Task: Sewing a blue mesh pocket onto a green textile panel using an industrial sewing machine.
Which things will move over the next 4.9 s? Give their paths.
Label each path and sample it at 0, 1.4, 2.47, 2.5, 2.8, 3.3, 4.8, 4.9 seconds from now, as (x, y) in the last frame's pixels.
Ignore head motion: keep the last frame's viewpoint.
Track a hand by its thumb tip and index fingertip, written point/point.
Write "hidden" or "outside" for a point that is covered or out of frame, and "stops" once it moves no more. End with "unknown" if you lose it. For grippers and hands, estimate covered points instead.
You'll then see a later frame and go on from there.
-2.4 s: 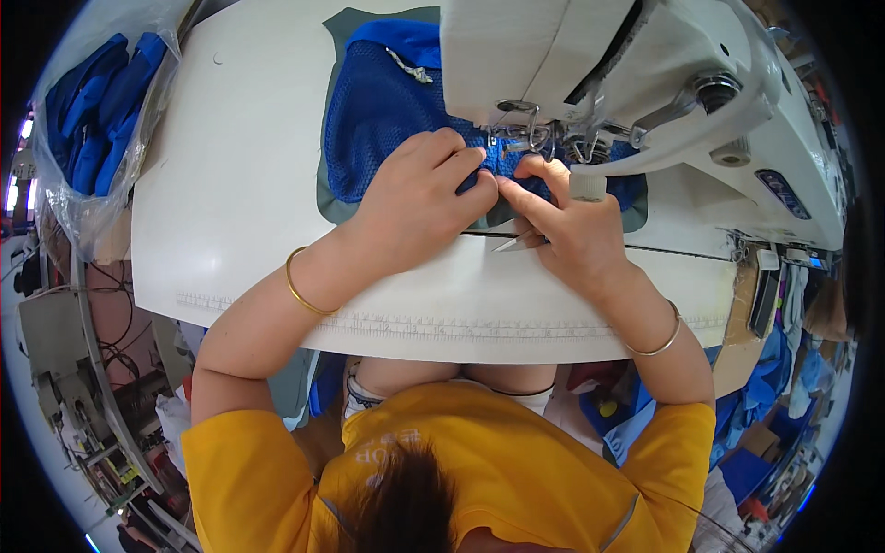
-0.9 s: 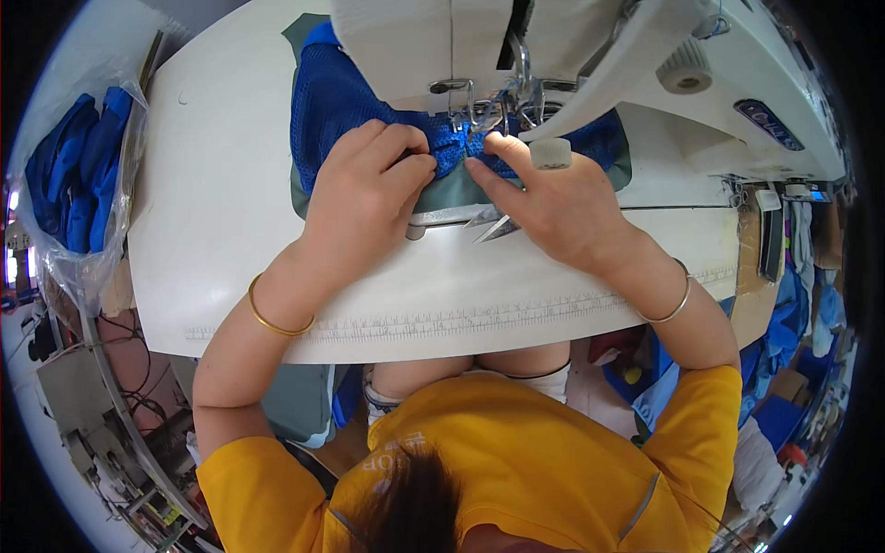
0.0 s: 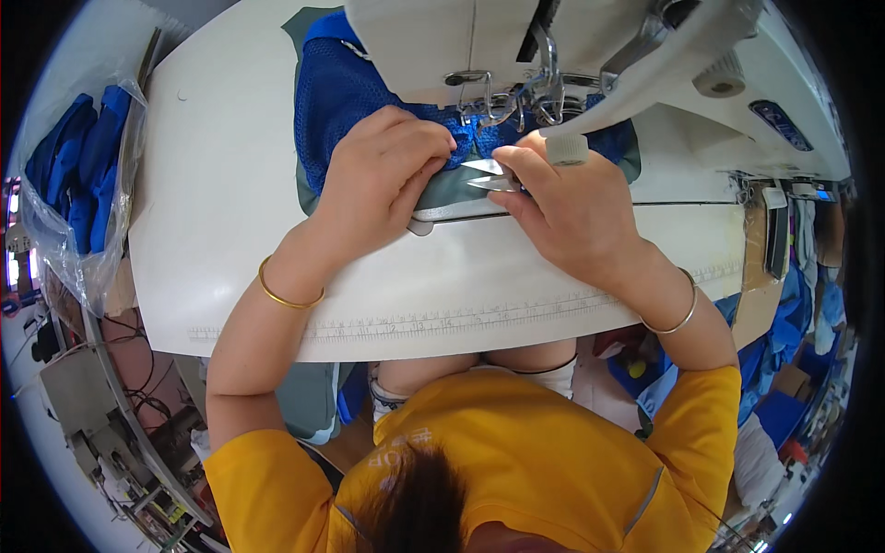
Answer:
green panel with blue mesh pocket: (368, 100) (342, 131) (357, 123) (357, 122) (362, 114) (354, 114) (322, 126) (322, 126)
metal thread snips: (498, 176) (499, 208) (504, 216) (504, 216) (507, 208) (502, 195) (496, 172) (494, 159)
left hand: (434, 163)/(444, 150) (446, 169)/(458, 151) (450, 185)/(459, 159) (451, 185)/(459, 160) (455, 180)/(456, 158) (451, 166)/(460, 144) (430, 150)/(439, 138) (429, 151)/(436, 141)
right hand: (497, 198)/(509, 172) (494, 222)/(500, 171) (500, 223)/(488, 170) (502, 225)/(487, 169) (503, 219)/(483, 154) (504, 193)/(506, 172) (496, 190)/(519, 171) (507, 170)/(534, 166)

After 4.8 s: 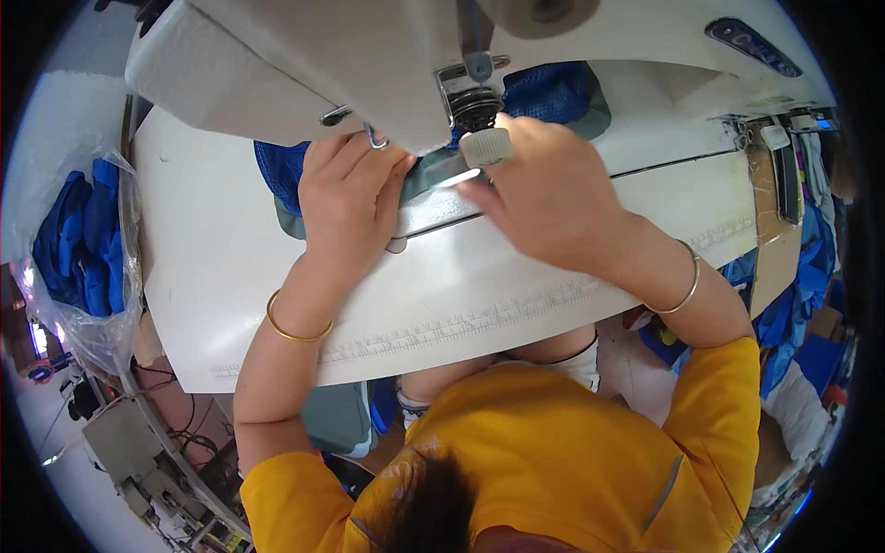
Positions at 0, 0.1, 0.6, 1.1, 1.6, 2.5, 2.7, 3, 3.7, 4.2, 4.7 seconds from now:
green panel with blue mesh pocket: (285, 166) (284, 166) (284, 171) (288, 168) (287, 166) (290, 140) (289, 133) (290, 135) (287, 149) (265, 145) (271, 179)
metal thread snips: (462, 173) (456, 160) (440, 154) (446, 156) (446, 152) (449, 143) (451, 139) (462, 135) (463, 129) (479, 199) (471, 192)
left hand: (396, 164)/(399, 151) (395, 165)/(397, 154) (401, 161)/(405, 149) (409, 166)/(416, 156) (402, 166)/(405, 151) (409, 159)/(415, 151) (410, 155)/(412, 148) (414, 151)/(414, 153) (409, 150)/(409, 149) (394, 149)/(391, 139) (409, 148)/(390, 145)
right hand: (466, 191)/(484, 167) (474, 168)/(499, 158) (460, 158)/(484, 168) (468, 163)/(490, 170) (473, 157)/(488, 173) (479, 153)/(489, 166) (453, 156)/(472, 138) (492, 139)/(495, 137) (475, 136)/(504, 131) (488, 168)/(465, 149) (483, 163)/(462, 145)

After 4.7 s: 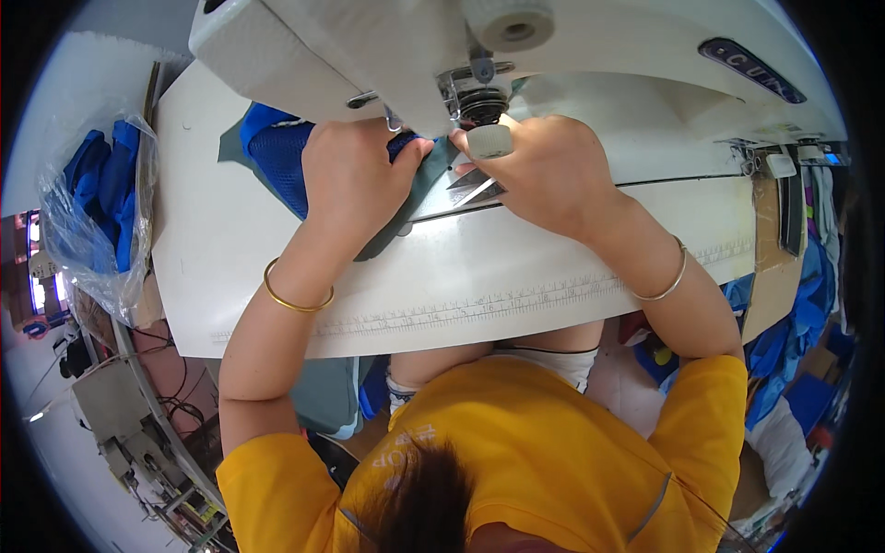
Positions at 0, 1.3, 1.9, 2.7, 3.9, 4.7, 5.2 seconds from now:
green panel with blue mesh pocket: (290, 155) (288, 161) (290, 158) (299, 151) (301, 148) (326, 145) (325, 137)
metal thread snips: (478, 187) hidden (464, 142) (461, 141) (453, 145) (494, 184) (495, 174)
left hand: (423, 139)/(406, 135) (398, 150)/(409, 133) (407, 150)/(417, 132) (411, 160)/(427, 147) (399, 158)/(424, 140) (413, 173)/(434, 146) (413, 170)/(433, 143)
right hand: (492, 160)/(474, 142) (492, 153)/(491, 149) (489, 141)/(495, 145) (497, 142)/(499, 144) (462, 149)/(471, 147) (490, 161)/(504, 157) (487, 160)/(496, 151)

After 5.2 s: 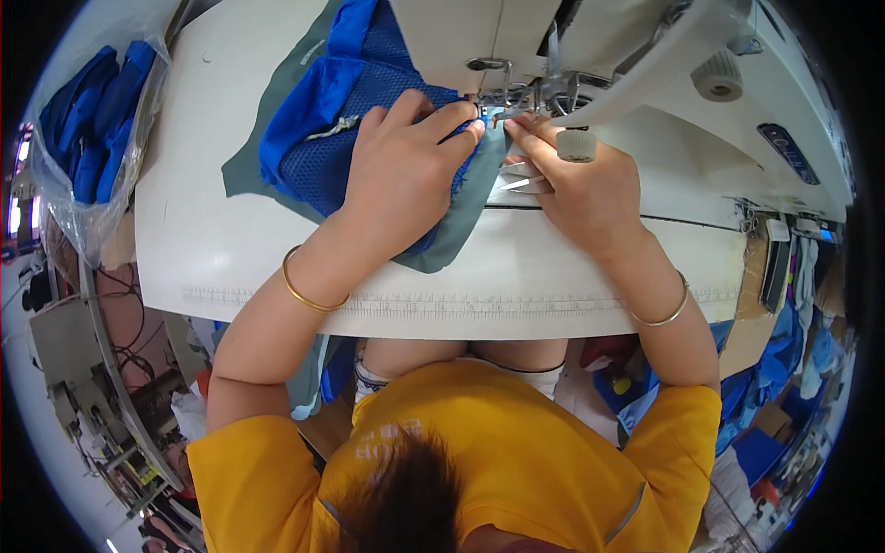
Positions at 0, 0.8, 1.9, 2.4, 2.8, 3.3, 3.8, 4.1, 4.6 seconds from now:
metal thread snips: (523, 178) (541, 174) (491, 146) (499, 143) (492, 143) (505, 214) (524, 219) (515, 248) (530, 203)
left hand: (444, 155)/(471, 133) (440, 147)/(463, 129) (439, 160)/(462, 142) (437, 160)/(464, 137) (437, 160)/(466, 135) (448, 171)/(473, 144) (461, 179)/(478, 146) (460, 174)/(476, 139) (448, 174)/(466, 138)
right hand: (519, 164)/(529, 156) (522, 175)/(541, 161) (509, 159)/(506, 155) (518, 156)/(516, 143) (518, 153)/(514, 155) (494, 233)/(505, 181) (514, 194)/(550, 200) (499, 217)/(510, 194) (511, 198)/(526, 169)

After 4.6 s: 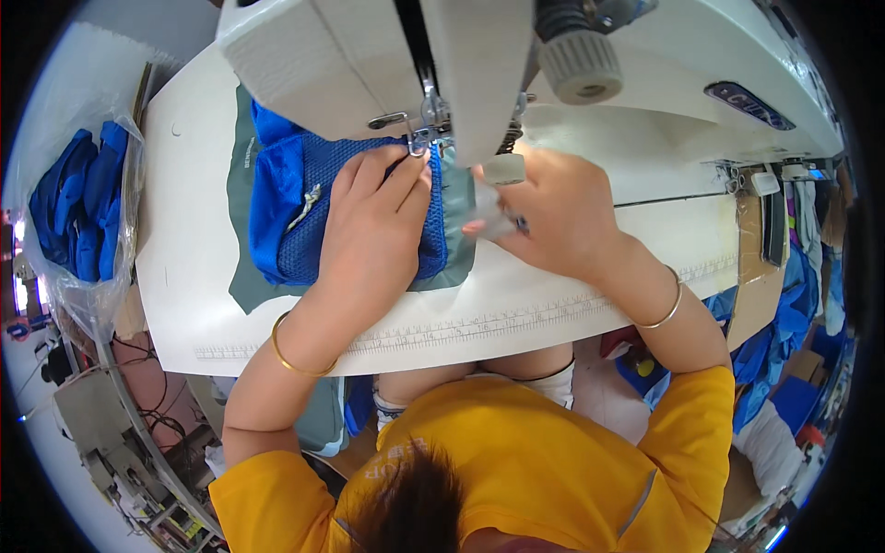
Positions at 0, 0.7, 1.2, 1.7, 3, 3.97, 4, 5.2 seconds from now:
metal thread snips: (498, 218) (462, 174) (462, 175) (457, 168) (487, 253) (485, 244) (492, 230) (470, 162)
left hand: (413, 208)/(423, 169) (420, 218)/(427, 180) (422, 218)/(426, 181) (422, 220)/(428, 178) (431, 220)/(437, 174) (434, 210)/(431, 179) (435, 209)/(431, 177) (428, 204)/(432, 172)
right hand: (479, 218)/(488, 186) (484, 182)/(487, 174) (490, 181)/(485, 175) (497, 172)/(492, 171) (481, 243)/(479, 213) (483, 216)/(487, 200) (487, 212)/(491, 193) (495, 161)/(487, 156)

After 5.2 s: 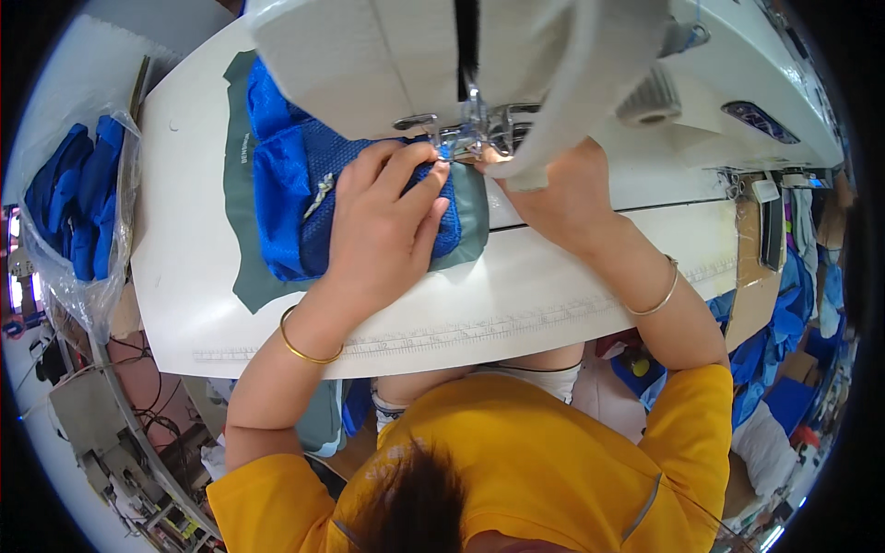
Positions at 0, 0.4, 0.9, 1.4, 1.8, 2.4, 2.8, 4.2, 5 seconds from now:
green panel with blue mesh pocket: (332, 147) (332, 142) (330, 137) (327, 131) (328, 127) (321, 110) (245, 145) (271, 292) (274, 293)
metal thread snips: (477, 163) (473, 155) (502, 194) (515, 220) (506, 245) (506, 238) (515, 231) (438, 380) (426, 329)
left hand: (435, 205)/(439, 173) (438, 198)/(442, 168) (461, 213)/(439, 173) (459, 221)/(435, 183) (440, 208)/(435, 190) (435, 181)/(432, 160) (330, 178)/(322, 173) (373, 330)/(368, 318) (361, 320)/(360, 320)
right hand: (503, 163)/(495, 157) (507, 163)/(505, 158) (494, 211)/(512, 185) (516, 198)/(504, 181) (502, 216)/(481, 206) (493, 211)/(481, 197) (496, 199)/(497, 192) (438, 355)/(420, 355) (420, 342)/(431, 316)

